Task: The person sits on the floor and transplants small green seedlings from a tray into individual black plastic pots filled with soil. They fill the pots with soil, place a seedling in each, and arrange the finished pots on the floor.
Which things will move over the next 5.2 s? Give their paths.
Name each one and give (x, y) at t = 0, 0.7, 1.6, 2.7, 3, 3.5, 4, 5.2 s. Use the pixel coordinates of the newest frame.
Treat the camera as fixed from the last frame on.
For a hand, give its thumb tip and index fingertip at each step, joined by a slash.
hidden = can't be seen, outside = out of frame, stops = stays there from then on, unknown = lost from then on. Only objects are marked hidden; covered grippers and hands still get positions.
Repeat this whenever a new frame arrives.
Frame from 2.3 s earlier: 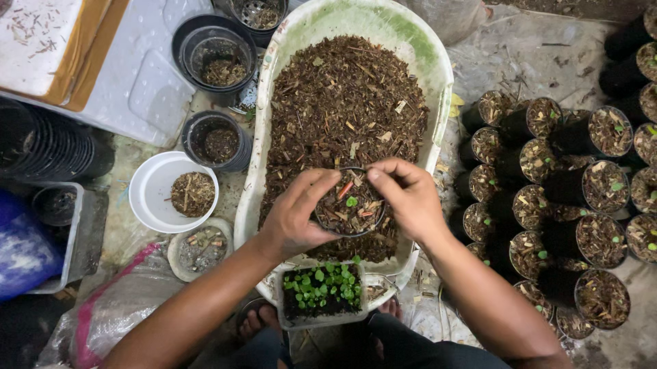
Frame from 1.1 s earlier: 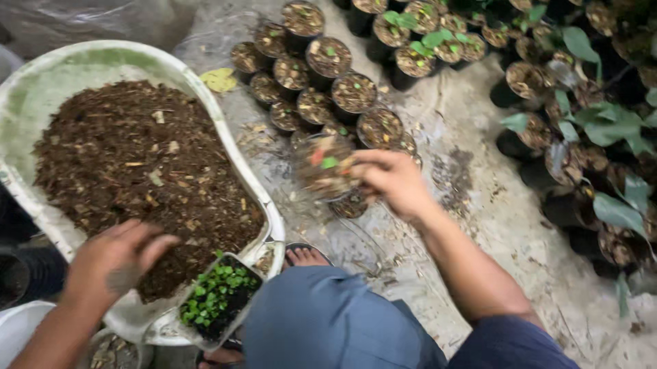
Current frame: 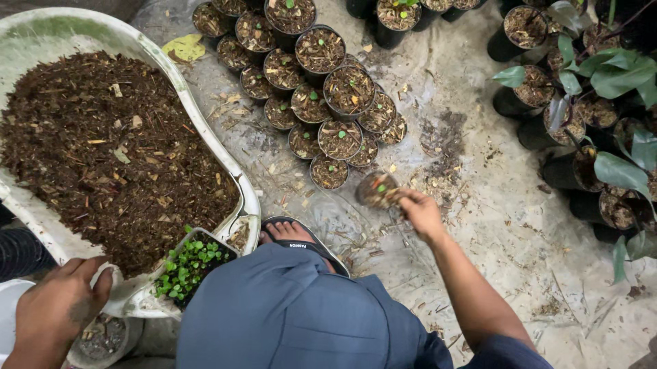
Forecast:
small black pot with soil, seedling and orange chip: (378, 191) (414, 158) (410, 153) hidden hidden hidden hidden hidden
left hand: (107, 277)/(101, 259) (108, 278)/(100, 266) (145, 284)/(145, 273) outside outside outside outside outside
right hand: (400, 198)/(396, 191) (425, 170)/(424, 166) (422, 172)/(417, 175) (295, 217)/(295, 209) (227, 220)/(217, 210) outside outside outside

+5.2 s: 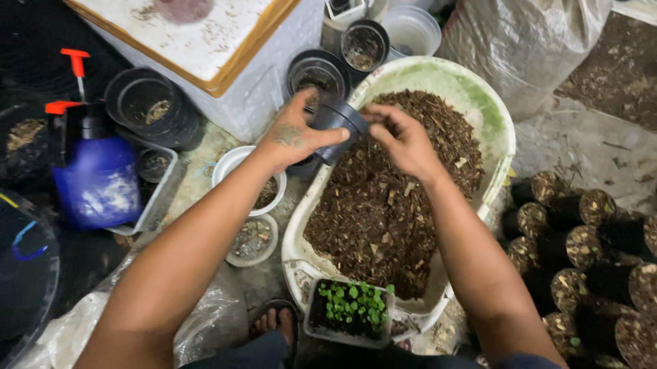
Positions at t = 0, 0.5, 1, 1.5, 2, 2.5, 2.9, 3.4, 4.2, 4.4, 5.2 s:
small black plastic pot: (338, 129) (368, 168) (390, 226) (392, 230) (383, 226) (384, 230) (386, 229) (384, 228) stops
left hand: (343, 136)/(312, 90) (370, 198)/(349, 136) (382, 247)/(385, 199) (389, 251)/(388, 203) (384, 250)/(379, 196) (375, 254)/(393, 220) (379, 262)/(388, 211) (379, 257)/(385, 217) (318, 293)/(319, 285) (315, 299)/(318, 287) (319, 290)/(324, 282)
right hand: (373, 131)/(369, 111) (362, 252)/(364, 213) (425, 238)/(429, 216) (399, 234)/(407, 212) (413, 226)/(408, 208) (405, 268)/(408, 235) (422, 242)/(421, 228) (409, 232)/(415, 216) (418, 286)/(420, 276) (406, 293)/(407, 282) (395, 303)/(396, 295)

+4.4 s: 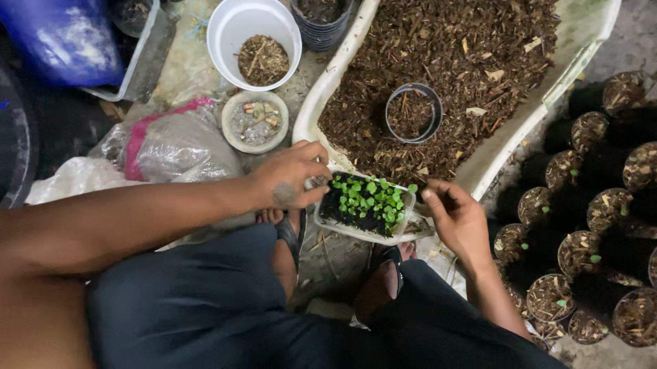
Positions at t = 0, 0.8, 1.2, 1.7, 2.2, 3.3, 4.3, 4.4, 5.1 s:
clear plastic tray of green seedlings: (364, 205) (361, 206) (368, 206) (418, 216) (422, 214) (396, 203) stops
left hand: (323, 193)/(327, 180) (327, 184)/(334, 175) (330, 185)/(341, 166) (384, 181)/(392, 173) (386, 194)/(394, 171) (361, 219)/(364, 208) (360, 214)/(364, 210) (360, 214)/(364, 209) (354, 210)/(361, 206)
right hand: (426, 195)/(428, 183) (411, 204)/(412, 196) (420, 201)/(419, 195) (461, 196)/(449, 194) (479, 194)/(465, 195) (444, 194)/(443, 189) stops

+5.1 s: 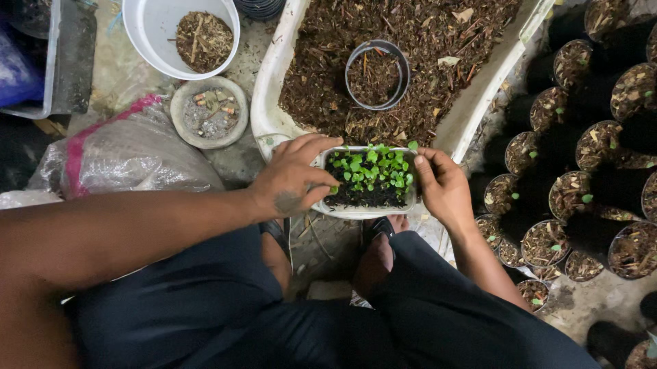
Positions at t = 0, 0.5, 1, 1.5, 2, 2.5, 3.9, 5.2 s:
single small green seedling: (335, 190) (335, 182) (373, 105) (389, 72) (375, 52) (385, 61) (392, 57) (387, 52)
left hand: (325, 195)/(332, 189) (328, 190)/(331, 184) (372, 121)/(365, 119) (389, 87)/(383, 79) (378, 65)/(373, 59) (380, 73)/(377, 66) (387, 69)/(382, 61) (383, 67)/(378, 58)
right hand: (418, 160)/(415, 156) (417, 162)/(414, 158) (411, 144)/(419, 121) (388, 93)/(390, 83) (379, 128)/(392, 75) (422, 86)/(420, 58) (393, 155)/(404, 108) (381, 94)/(387, 82)

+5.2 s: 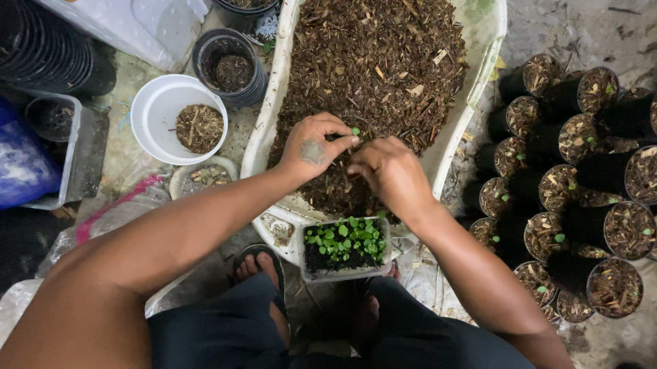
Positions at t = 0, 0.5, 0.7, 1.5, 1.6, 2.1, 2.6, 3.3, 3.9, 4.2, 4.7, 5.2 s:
small black plastic pot: (351, 150) (351, 150) (351, 150) (351, 150) (351, 150) (348, 144) (350, 142) (352, 140) (336, 140) (336, 143) (328, 147) (330, 148)
single small green seedling: (355, 131) (354, 134) (354, 136) (350, 141) (350, 140) (353, 135) (353, 135) (353, 135) (337, 132) (337, 138) (328, 143) (329, 143)
left hand: (354, 142)/(349, 135) (353, 144)/(348, 136) (353, 145)/(348, 139) (346, 152)/(345, 142) (346, 152)/(344, 140) (333, 158)/(321, 139) (329, 140)/(331, 119) (357, 177)/(342, 109) (345, 168)/(320, 114) (342, 174)/(318, 118) (338, 175)/(311, 119) (339, 178)/(314, 119)
right hand: (352, 170)/(356, 160) (352, 170)/(355, 159) (376, 149)/(382, 140) (365, 155)/(363, 136) (385, 140)/(385, 127) (374, 190)/(371, 171) (363, 134)/(345, 102) (378, 159)/(387, 133) (387, 161)/(388, 142) (353, 112)/(345, 67) (383, 175)/(373, 146) (387, 138)/(419, 85)

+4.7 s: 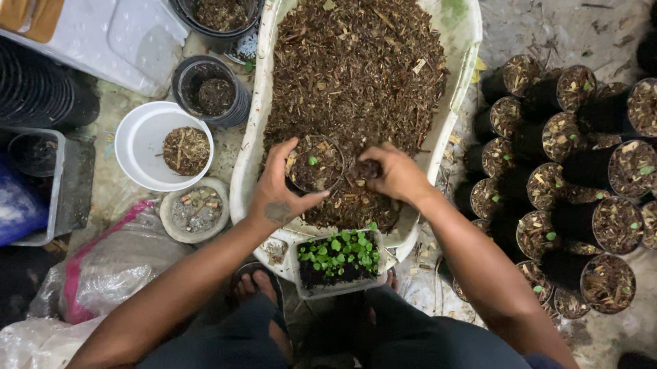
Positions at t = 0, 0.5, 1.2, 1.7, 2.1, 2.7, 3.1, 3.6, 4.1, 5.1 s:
single small green seedling: (312, 161) (313, 162) (314, 161) (322, 158) (321, 158) (321, 156) (323, 156) (323, 156) (322, 155) (327, 160)
left hand: (324, 193)/(293, 139) (326, 195)/(296, 139) (325, 196)/(296, 139) (327, 200)/(296, 136) (325, 196)/(300, 138) (325, 194)/(303, 139) (297, 161)/(288, 135) (305, 160)/(299, 142) (320, 174)/(317, 157) (329, 180)/(324, 158)
right hand: (371, 187)/(359, 159) (373, 150)/(402, 96) (384, 123)/(378, 105) (380, 130)/(373, 121) (358, 188)/(344, 150) (381, 188)/(385, 159) (381, 190)/(370, 157) (377, 187)/(374, 163) (349, 163)/(343, 144) (358, 159)/(352, 144)

